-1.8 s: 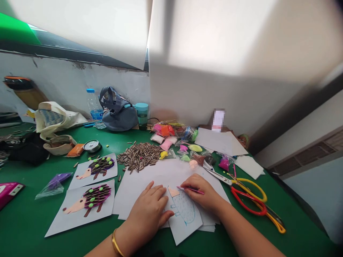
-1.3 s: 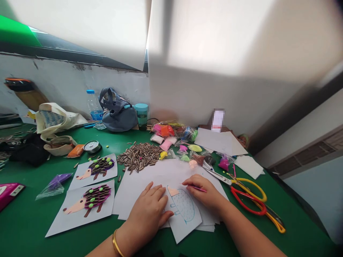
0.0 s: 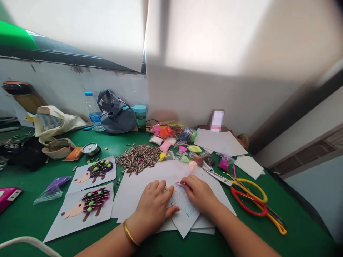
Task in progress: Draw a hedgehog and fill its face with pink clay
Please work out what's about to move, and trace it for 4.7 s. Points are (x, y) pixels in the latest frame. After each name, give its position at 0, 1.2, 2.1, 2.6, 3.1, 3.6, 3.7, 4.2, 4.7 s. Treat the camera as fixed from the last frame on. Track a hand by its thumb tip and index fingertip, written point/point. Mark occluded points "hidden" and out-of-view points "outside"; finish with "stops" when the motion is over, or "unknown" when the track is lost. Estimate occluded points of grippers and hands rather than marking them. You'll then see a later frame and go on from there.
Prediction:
paper card with blue hedgehog drawing: (183, 209) (182, 209) (183, 208) (183, 208) (183, 208) (180, 205) (182, 207) (182, 204) (183, 195)
left hand: (177, 209)/(175, 188) (178, 215)/(177, 191) (176, 214)/(175, 190) (176, 214)/(176, 190) (177, 214)/(176, 189) (161, 197)/(166, 187) (163, 201)/(167, 190) (169, 211)/(167, 191) (171, 213)/(170, 197)

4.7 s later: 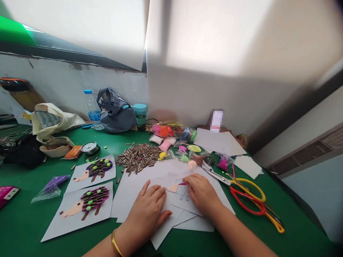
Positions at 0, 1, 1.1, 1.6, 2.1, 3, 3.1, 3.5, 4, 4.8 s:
left hand: (170, 212)/(169, 196) (172, 213)/(172, 191) (172, 213)/(172, 191) (167, 212)/(172, 188) (166, 207)/(172, 185) (167, 206)/(173, 185) (167, 206)/(173, 184) (161, 196)/(170, 184) (161, 198)/(170, 186) (164, 199)/(169, 195)

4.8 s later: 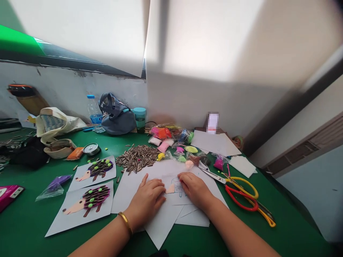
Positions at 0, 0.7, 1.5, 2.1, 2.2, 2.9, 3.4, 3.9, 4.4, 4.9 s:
left hand: (163, 196)/(167, 193) (162, 196)/(170, 190) (167, 195)/(165, 194) (165, 187)/(166, 191) (164, 186)/(167, 190) (164, 190)/(166, 191) (165, 188)/(167, 190) (166, 187)/(166, 189) (165, 186)/(167, 185) (165, 187)/(167, 185)

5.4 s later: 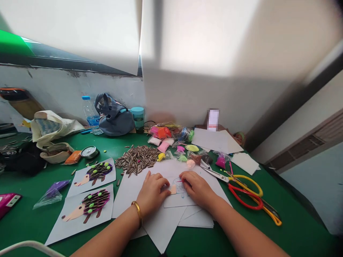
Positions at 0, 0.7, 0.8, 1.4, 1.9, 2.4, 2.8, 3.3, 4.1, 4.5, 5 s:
left hand: (169, 191)/(169, 188) (170, 192)/(170, 187) (170, 193)/(170, 187) (165, 195)/(174, 195) (166, 195)/(177, 193) (166, 194)/(177, 192) (168, 192)/(177, 190) (169, 192)/(176, 190) (159, 195)/(171, 196) (160, 195)/(172, 197) (157, 193)/(171, 196)

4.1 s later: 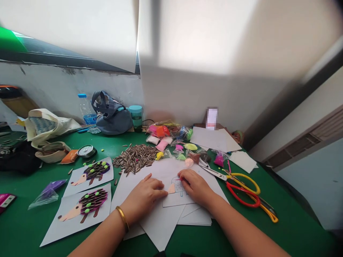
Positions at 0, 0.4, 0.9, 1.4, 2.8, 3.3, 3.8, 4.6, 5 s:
left hand: (157, 194)/(169, 195) (158, 194)/(170, 196) (155, 192)/(169, 195) (157, 194)/(168, 197) (167, 190)/(172, 183) (171, 189)/(172, 180) (166, 187)/(170, 179) stops

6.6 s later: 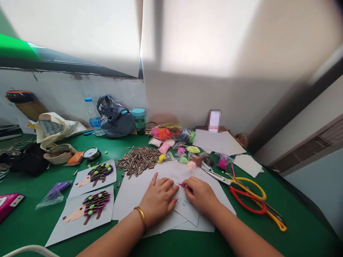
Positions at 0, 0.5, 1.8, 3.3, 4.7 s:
paper card with blue hedgehog drawing: (183, 200) (183, 195) (182, 193) (178, 180) (176, 182)
thin pink clay sculpting tool: (185, 186) (190, 177) hidden hidden hidden
left hand: (177, 200)/(181, 188) (168, 200)/(170, 182) (169, 195)/(169, 172) (165, 179)/(164, 183) (170, 183)/(170, 180)
right hand: (187, 187)/(183, 187) (192, 178)/(188, 176) (188, 182)/(182, 176) (187, 179)/(181, 177) (184, 183)/(178, 180)

